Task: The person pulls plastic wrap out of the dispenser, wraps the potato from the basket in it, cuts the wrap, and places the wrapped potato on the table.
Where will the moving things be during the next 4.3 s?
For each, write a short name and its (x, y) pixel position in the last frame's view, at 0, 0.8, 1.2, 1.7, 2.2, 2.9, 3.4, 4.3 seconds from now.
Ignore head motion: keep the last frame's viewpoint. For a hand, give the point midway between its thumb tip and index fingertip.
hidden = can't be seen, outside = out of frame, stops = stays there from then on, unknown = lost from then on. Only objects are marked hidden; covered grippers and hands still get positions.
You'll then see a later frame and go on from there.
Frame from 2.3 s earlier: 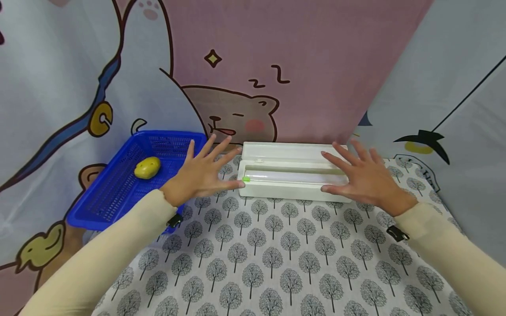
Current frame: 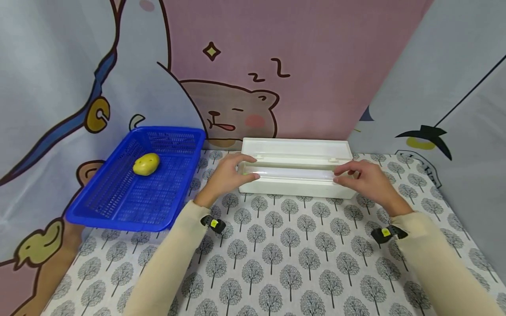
left hand: (263, 169) (266, 172) (267, 172) (270, 174) (274, 173) (282, 173) (276, 171) (268, 166)
right hand: (342, 176) (336, 179) (337, 178) (338, 176) (337, 171) (339, 166) stops

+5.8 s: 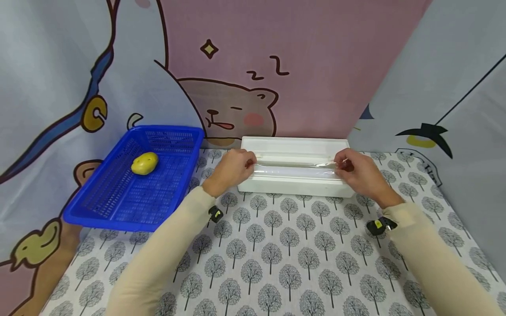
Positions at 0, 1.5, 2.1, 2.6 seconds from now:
clear plastic wrap: (296, 169) (297, 164) (297, 160) (299, 155)
left hand: (260, 163) (255, 150) (254, 142) (253, 134)
right hand: (342, 167) (351, 157) (356, 149) (359, 141)

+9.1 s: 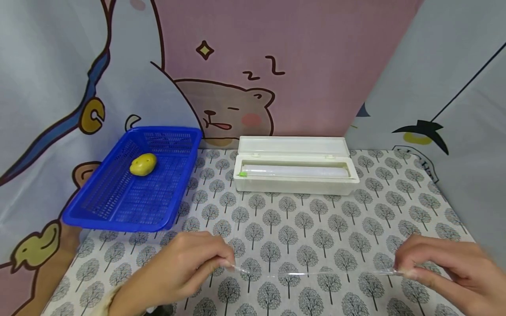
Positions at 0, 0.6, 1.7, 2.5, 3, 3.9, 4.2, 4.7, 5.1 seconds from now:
clear plastic wrap: (305, 226) (301, 233) (297, 235) (297, 238) (298, 240) stops
left hand: (237, 265) (246, 281) (250, 287) (249, 294) (248, 301) (249, 305) (243, 300) (250, 302) (252, 304)
right hand: (410, 272) (386, 291) (362, 301) (365, 308) (366, 312) stops

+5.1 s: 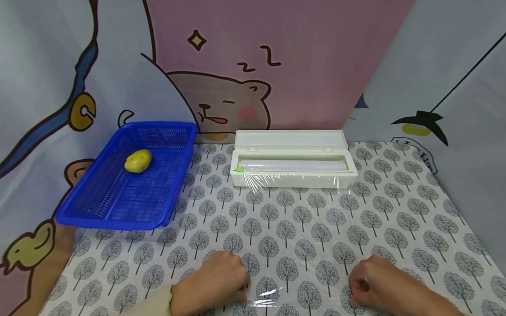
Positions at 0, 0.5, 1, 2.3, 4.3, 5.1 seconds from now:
left hand: (250, 299) (249, 302) (244, 302) (241, 304) (242, 259) (218, 216)
right hand: (361, 305) (364, 305) (367, 303) (371, 302) unknown

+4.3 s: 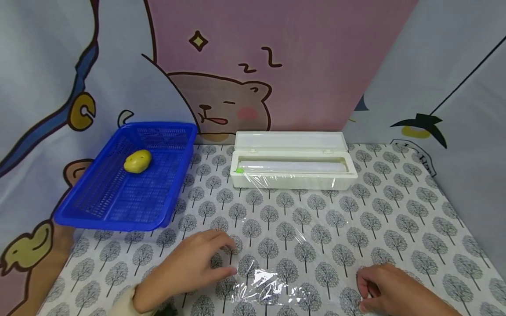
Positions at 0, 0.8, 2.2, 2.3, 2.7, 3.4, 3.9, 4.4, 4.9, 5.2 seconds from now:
left hand: (242, 261) (219, 218) (169, 165) (167, 164) (162, 159) (139, 140) (138, 136) (136, 136) (132, 140) (134, 144)

